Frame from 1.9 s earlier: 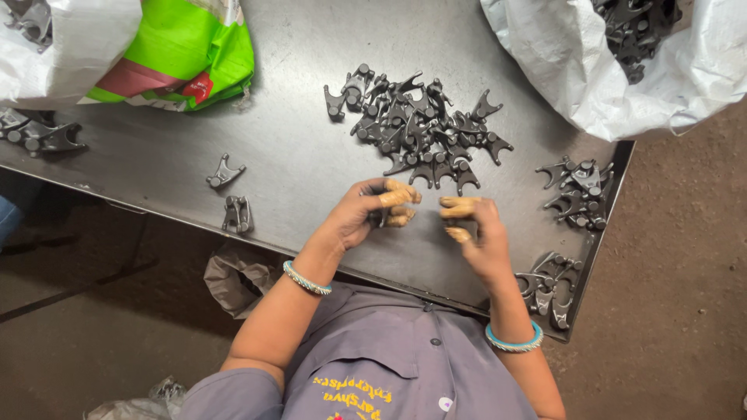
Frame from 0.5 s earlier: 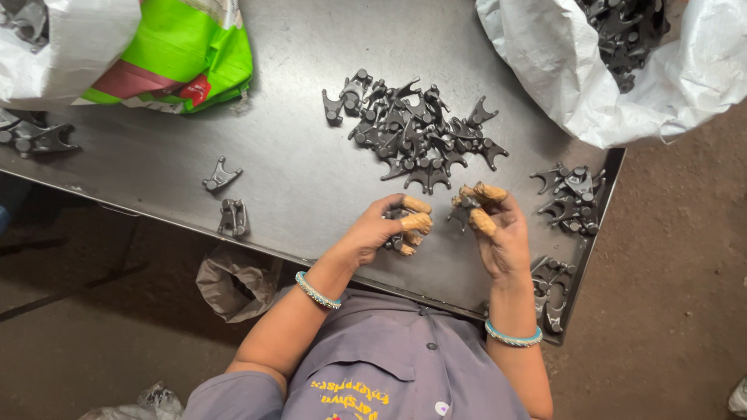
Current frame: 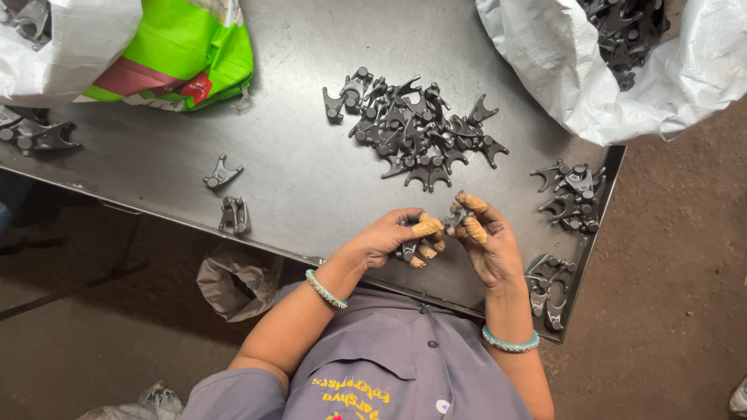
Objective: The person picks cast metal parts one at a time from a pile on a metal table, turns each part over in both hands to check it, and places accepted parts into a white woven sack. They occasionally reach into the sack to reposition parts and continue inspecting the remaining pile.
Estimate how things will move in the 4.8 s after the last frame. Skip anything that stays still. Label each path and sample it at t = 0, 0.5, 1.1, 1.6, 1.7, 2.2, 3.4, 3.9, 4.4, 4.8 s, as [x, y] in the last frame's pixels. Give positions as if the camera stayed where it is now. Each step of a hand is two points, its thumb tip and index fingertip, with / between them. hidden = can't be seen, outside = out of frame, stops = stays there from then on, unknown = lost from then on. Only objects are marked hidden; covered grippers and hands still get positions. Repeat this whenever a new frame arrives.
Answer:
bunch of cast metal forks: [407, 243] [403, 238] [377, 220] [380, 218] [377, 219] [401, 231] hidden hidden hidden hidden
cast metal fork: [458, 218] [413, 224] hidden hidden hidden hidden hidden hidden hidden hidden
cast metal fork: [439, 175] [439, 175] [444, 226] [439, 223] [442, 221] [439, 214] hidden hidden hidden hidden
cast metal fork: [491, 149] [491, 149] [491, 149] [491, 149] [491, 149] [491, 149] [487, 148] [453, 210] [440, 212] hidden
left hand: [431, 224]/[435, 231] [414, 194]/[437, 215] [390, 196]/[408, 194] [398, 198]/[408, 192] [400, 205]/[406, 192] [418, 211]/[422, 212] outside [423, 210]/[425, 198] [419, 207]/[418, 203] [369, 148]/[368, 138]
right hand: [472, 225]/[467, 203] [448, 207]/[451, 190] [455, 232]/[466, 213] [450, 232]/[456, 211] [442, 231]/[449, 208] [465, 212]/[447, 202] [479, 156]/[491, 134] [469, 217]/[471, 194] [455, 212]/[445, 209] [429, 188]/[433, 162]

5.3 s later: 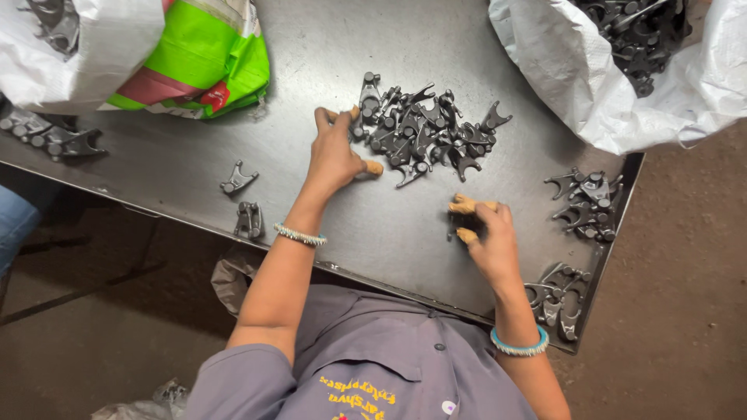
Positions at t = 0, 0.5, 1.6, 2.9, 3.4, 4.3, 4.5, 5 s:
cast metal fork: [465, 222] [471, 229] [411, 235] hidden hidden hidden hidden hidden
cast metal fork: hidden hidden hidden [484, 234] [465, 236] hidden hidden hidden
cast metal fork: hidden hidden hidden hidden hidden [532, 226] [607, 227] hidden
bunch of cast metal forks: hidden hidden hidden [405, 221] [431, 245] [471, 224] [557, 125] hidden
left hand: [382, 170]/[353, 113] [430, 215]/[407, 172] [423, 206]/[434, 212] [433, 228]/[423, 215] [453, 244]/[454, 239] [499, 206]/[496, 209] [582, 93]/[578, 90] [427, 105]/[406, 44]
right hand: [456, 230]/[466, 202] [477, 231]/[486, 210] [450, 223]/[463, 196] [504, 240]/[505, 215] [491, 246]/[492, 221] [543, 233]/[539, 227] [590, 212]/[600, 209] [510, 202]/[537, 181]

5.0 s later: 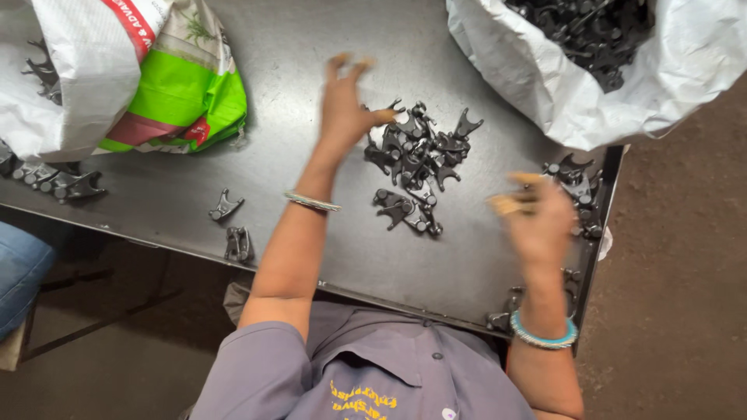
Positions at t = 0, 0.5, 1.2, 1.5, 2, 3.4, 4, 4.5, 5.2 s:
cast metal fork: [431, 224] [461, 228] [450, 245] [394, 245] hidden hidden hidden hidden hidden
cast metal fork: hidden hidden hidden [445, 202] [471, 218] hidden hidden hidden hidden
cast metal fork: hidden hidden hidden hidden hidden [490, 238] [411, 240] hidden hidden
cast metal fork: hidden hidden hidden hidden hidden [465, 211] [473, 221] [487, 233] hidden
bunch of cast metal forks: hidden hidden hidden hidden [389, 226] [374, 222] [404, 248] [391, 240] [392, 241]
left hand: [400, 119]/[374, 64] [383, 197]/[366, 137] [421, 234]/[427, 221] [397, 213]/[411, 222] [412, 228]/[406, 195] [399, 223]/[397, 215] [408, 215]/[431, 220] [391, 214]/[412, 214] [400, 226]/[417, 216]
right hand: [492, 206]/[516, 183] [465, 239]/[475, 217] [478, 242]/[466, 232] [443, 210]/[450, 190] [483, 222]/[481, 206] [515, 235]/[502, 230] [463, 236]/[468, 215] [506, 239]/[494, 228] [434, 226]/[437, 197]

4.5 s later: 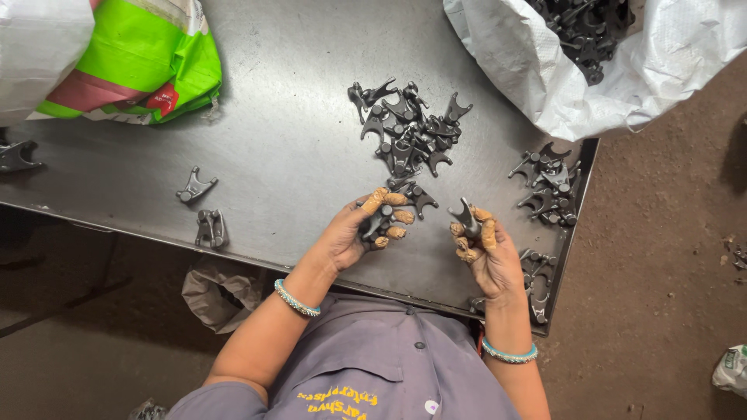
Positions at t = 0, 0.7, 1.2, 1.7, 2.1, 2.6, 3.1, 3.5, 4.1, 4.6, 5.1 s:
cast metal fork: [421, 201] [420, 199] [454, 218] [398, 236] hidden hidden hidden hidden hidden hidden hidden
bunch of cast metal forks: [376, 225] [378, 226] [369, 219] [385, 241] [404, 201] hidden hidden hidden hidden hidden hidden
cast metal fork: hidden hidden [401, 195] [401, 195] [405, 199] [410, 205] [420, 230] [433, 231] [440, 230] [363, 219] hidden
cast metal fork: hidden hidden hidden hidden hidden hidden hidden hidden [410, 198] [412, 204] [429, 220]
left hand: [378, 198]/[398, 199] [387, 211]/[403, 201] [369, 191]/[391, 199] [387, 213]/[407, 216] [404, 160]/[434, 174] [489, 78]/[474, 43] [372, 156]/[363, 98] [394, 202]/[385, 158] [419, 233]/[422, 219] [367, 186]/[382, 186] [380, 187]/[374, 162]
right hand: [487, 226]/[475, 215] [418, 212]/[422, 182] [468, 219]/[469, 195] [423, 236]/[430, 211] [434, 211]/[437, 199] [391, 232]/[394, 205] [418, 252]/[437, 225] [447, 240]/[451, 218] [458, 228]/[445, 220] [410, 223]/[421, 200] [426, 235]/[438, 217]

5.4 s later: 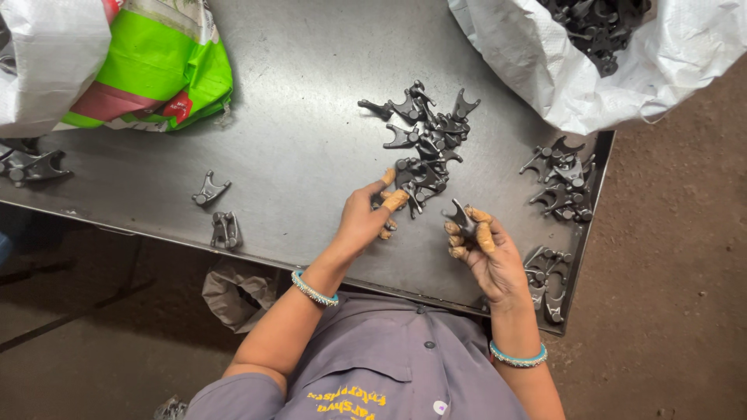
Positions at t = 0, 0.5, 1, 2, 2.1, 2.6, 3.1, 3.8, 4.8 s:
cast metal fork: [462, 219] [443, 216] [401, 229] hidden hidden hidden hidden hidden hidden
cast metal fork: hidden hidden hidden [460, 203] [468, 212] [477, 222] [394, 224] hidden hidden
cast metal fork: hidden hidden hidden [439, 206] [439, 206] [439, 206] [451, 224] [466, 224] hidden
left hand: [401, 200]/[393, 179] [402, 203]/[412, 207] [405, 199]/[425, 210] [411, 215]/[402, 185] [416, 218]/[406, 191] [424, 216]/[422, 200] [399, 201]/[414, 202] [401, 207]/[412, 203] [395, 195]/[410, 200]
right hand: [482, 229]/[469, 214] [474, 226]/[459, 213] [445, 214]/[449, 191] [462, 223]/[471, 209] [469, 224]/[482, 213] [495, 230]/[487, 219] [451, 237]/[457, 214] [466, 232]/[479, 219] [447, 209]/[450, 190]

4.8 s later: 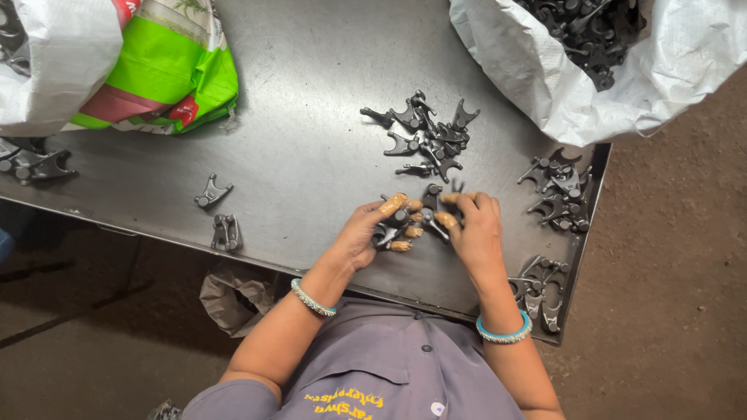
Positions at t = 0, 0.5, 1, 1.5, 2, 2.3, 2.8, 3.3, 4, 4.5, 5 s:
cast metal fork: [454, 195] [476, 227] [450, 225] hidden hidden hidden hidden hidden hidden hidden hidden
cast metal fork: [431, 196] [431, 196] [431, 196] [432, 189] [432, 190] [425, 199] [431, 193] [459, 227] hidden hidden hidden
cast metal fork: [433, 223] [433, 223] [433, 223] [433, 223] [433, 223] [433, 223] [433, 223] [433, 223] [460, 231] [430, 245] hidden
bunch of cast metal forks: [392, 228] [396, 232] [407, 238] [371, 215] [389, 219] [387, 221] [377, 215] [397, 228] [413, 244] [414, 253] [536, 92]
left hand: [394, 202]/[409, 207] [401, 206]/[414, 212] [407, 207]/[427, 211] [366, 184]/[383, 192] [386, 194]/[397, 190] [384, 197]/[396, 197] [372, 193]/[384, 190] [399, 201]/[416, 205] [417, 209]/[447, 220] [423, 229]/[442, 224] [521, 64]/[542, 48]
right hand: [446, 218]/[449, 198] [493, 237]/[486, 222] [477, 227]/[462, 220] [424, 199]/[439, 181] [424, 200]/[444, 179] [445, 206]/[459, 187] [419, 202]/[435, 182] [475, 239]/[478, 208] [481, 229]/[465, 232] [442, 249]/[449, 243] [458, 255]/[450, 238]

